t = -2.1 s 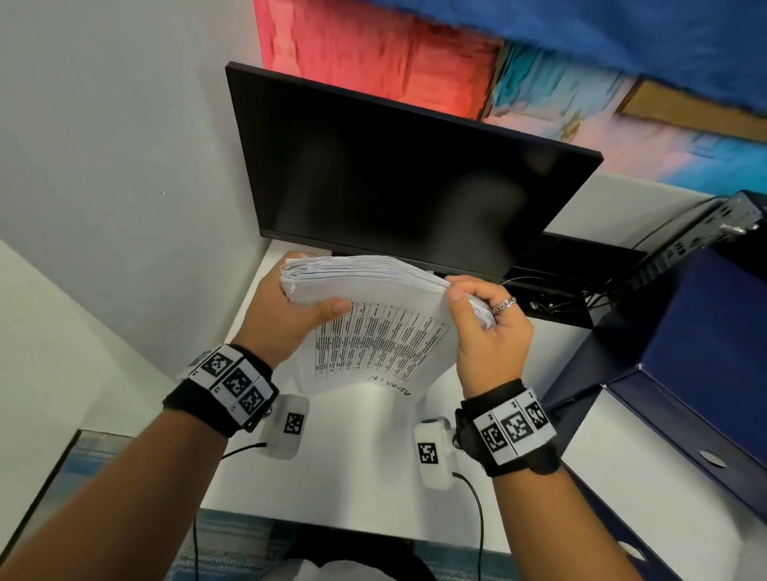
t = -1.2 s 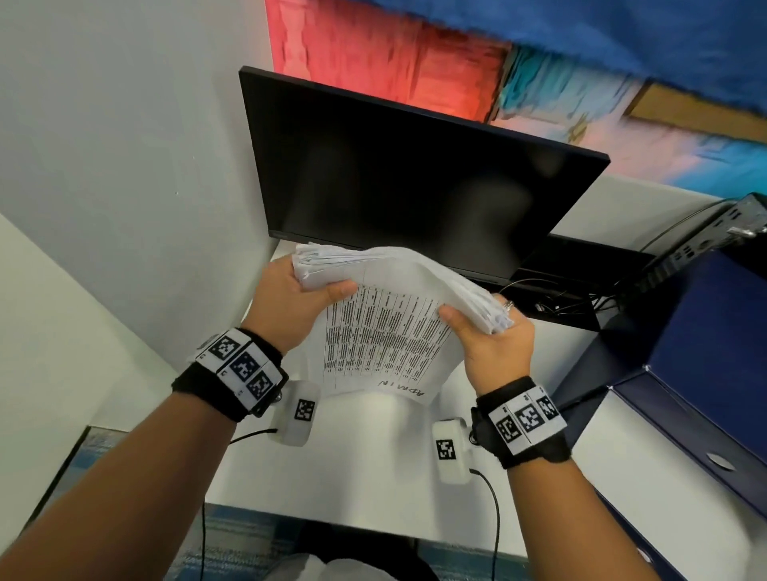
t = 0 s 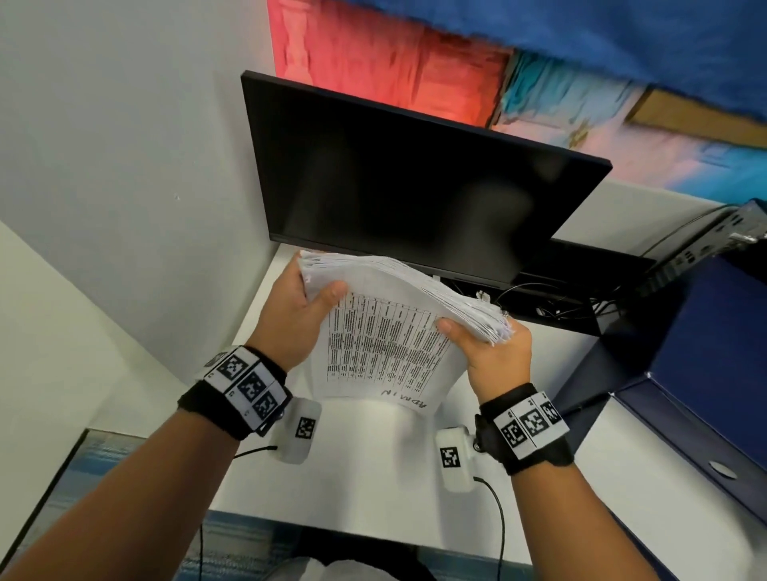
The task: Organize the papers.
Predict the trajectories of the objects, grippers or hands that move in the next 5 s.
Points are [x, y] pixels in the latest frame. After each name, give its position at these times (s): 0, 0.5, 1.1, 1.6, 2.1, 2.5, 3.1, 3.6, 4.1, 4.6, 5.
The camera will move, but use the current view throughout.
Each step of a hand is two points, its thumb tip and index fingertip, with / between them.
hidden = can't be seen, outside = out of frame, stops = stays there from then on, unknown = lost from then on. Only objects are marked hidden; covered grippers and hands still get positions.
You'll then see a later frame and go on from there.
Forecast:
stack of printed papers marked ADMIN: [391, 329] [403, 332] [401, 328] [403, 334] [362, 307] [351, 409] [370, 310] [371, 349] stops
left hand: [341, 280]/[332, 260] [334, 250]/[343, 250] [360, 265]/[340, 239] [363, 309]/[345, 278] [319, 268]/[320, 271] [288, 373]/[272, 376] [277, 323]/[277, 291] [280, 314]/[288, 303] [280, 299]/[288, 303] [286, 301]/[300, 301] [321, 337]/[318, 301]
right hand: [440, 327]/[454, 307] [493, 299]/[499, 285] [451, 322]/[469, 299] [446, 330]/[462, 310] [431, 285]/[496, 240] [419, 405]/[427, 399] [455, 341]/[467, 326] [464, 348]/[465, 343] [461, 346]/[465, 337] [442, 357]/[453, 334] [452, 349]/[457, 336]

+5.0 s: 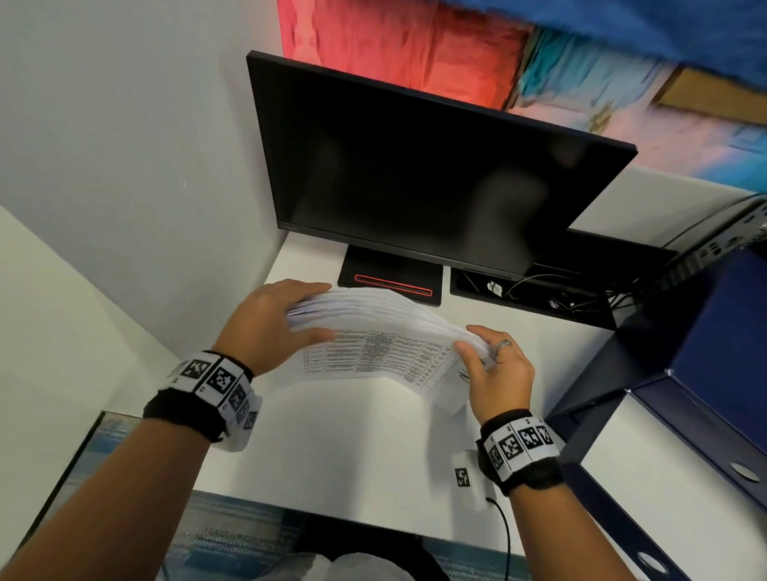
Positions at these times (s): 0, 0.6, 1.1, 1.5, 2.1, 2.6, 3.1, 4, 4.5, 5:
stack of printed papers marked ADMIN: [381, 339] [385, 356] [386, 358] [385, 357] [381, 360] [383, 357] [379, 359] [394, 335] [408, 300] [401, 322]
left hand: [328, 328]/[326, 291] [311, 329]/[317, 309] [314, 334]/[321, 319] [305, 331]/[319, 319] [304, 342]/[320, 319] [297, 339]/[308, 311] [307, 330]/[305, 318] [392, 315]/[389, 299] [359, 314]/[347, 295] [326, 257]/[336, 248]
right hand: [462, 342]/[467, 329] [476, 351]/[474, 330] [478, 346]/[483, 341] [469, 349]/[483, 339] [474, 356]/[482, 328] [470, 358]/[479, 336] [462, 355]/[464, 347] [467, 309]/[485, 265] [449, 329]/[461, 306] [480, 290]/[481, 284]

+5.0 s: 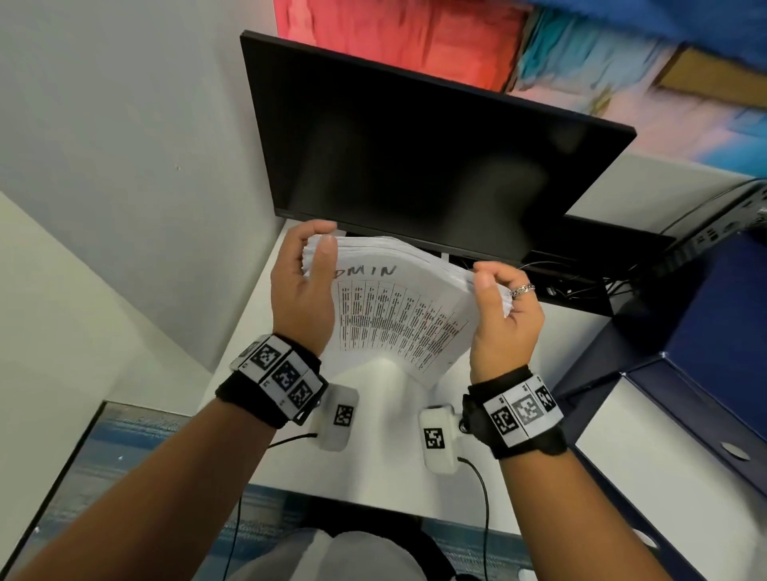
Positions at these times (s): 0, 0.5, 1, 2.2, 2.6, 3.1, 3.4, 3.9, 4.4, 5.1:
stack of printed papers marked ADMIN: [399, 305] [397, 303] [407, 317] [406, 297] [401, 307] [375, 291] [354, 366] [363, 313] [360, 320] [362, 321]
left hand: [323, 240]/[333, 232] [352, 260]/[333, 223] [372, 320]/[363, 291] [351, 250]/[346, 241] [362, 255]/[353, 244] [312, 245]/[314, 255] [290, 333]/[268, 346] [270, 312]/[268, 305] [265, 291]/[266, 281] [286, 295]/[281, 275]
right hand: [477, 273]/[478, 267] [438, 313]/[473, 277] [433, 324]/[453, 307] [466, 297]/[503, 264] [445, 298]/[458, 276] [436, 295]/[517, 242] [422, 373]/[425, 368] [438, 327]/[447, 317] [451, 318]/[464, 309] [455, 322]/[450, 321]

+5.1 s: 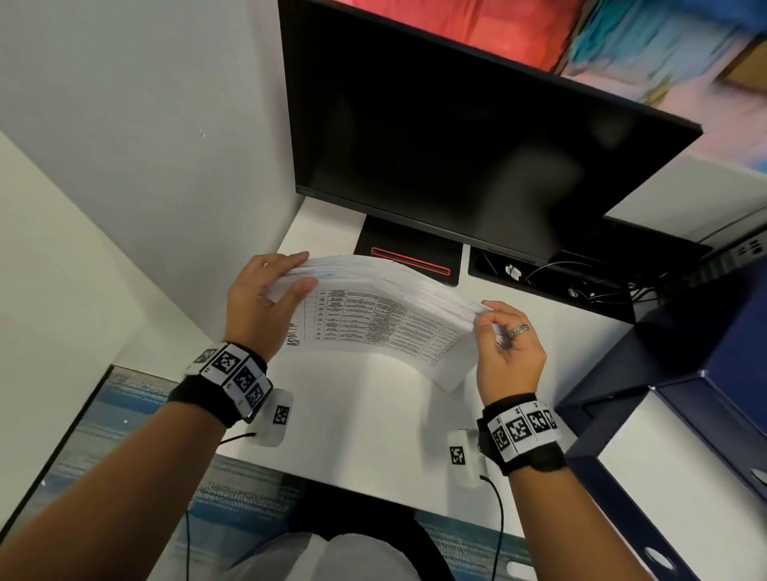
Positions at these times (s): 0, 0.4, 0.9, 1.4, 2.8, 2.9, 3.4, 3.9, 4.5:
stack of printed papers marked ADMIN: [383, 311] [384, 312] [384, 316] [382, 317] [385, 324] [385, 321] [386, 323] [373, 363] [374, 364]
left hand: [307, 278]/[303, 257] [313, 280]/[307, 256] [308, 277]/[306, 263] [304, 303]/[302, 291] [287, 287]/[282, 273] [282, 284]/[290, 278] [299, 300]/[299, 283] [301, 331]/[288, 326] [304, 354]/[300, 348]
right hand: [481, 321]/[476, 319] [492, 318]/[491, 314] [449, 330]/[474, 294] [457, 333]/[476, 320] [463, 332]/[497, 314] [474, 324]/[497, 308] [466, 340]/[482, 322] [454, 362]/[467, 351] [456, 380]/[461, 374]

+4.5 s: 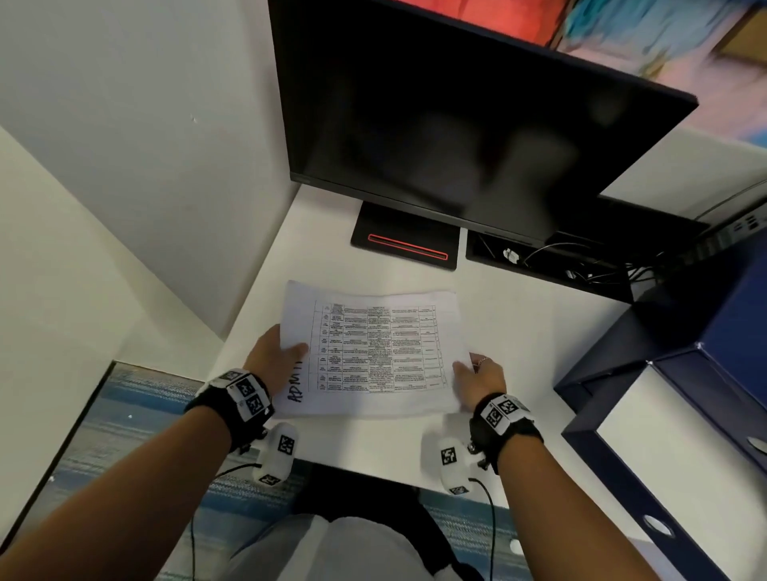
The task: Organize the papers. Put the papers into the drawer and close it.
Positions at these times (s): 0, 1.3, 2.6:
stack of printed papers marked ADMIN: [374, 350] [400, 358] [652, 550]
left hand: [304, 341]/[300, 336] [356, 337]/[353, 329] [595, 464]/[613, 475]
right hand: [456, 363]/[461, 357] [459, 353]/[477, 347] outside

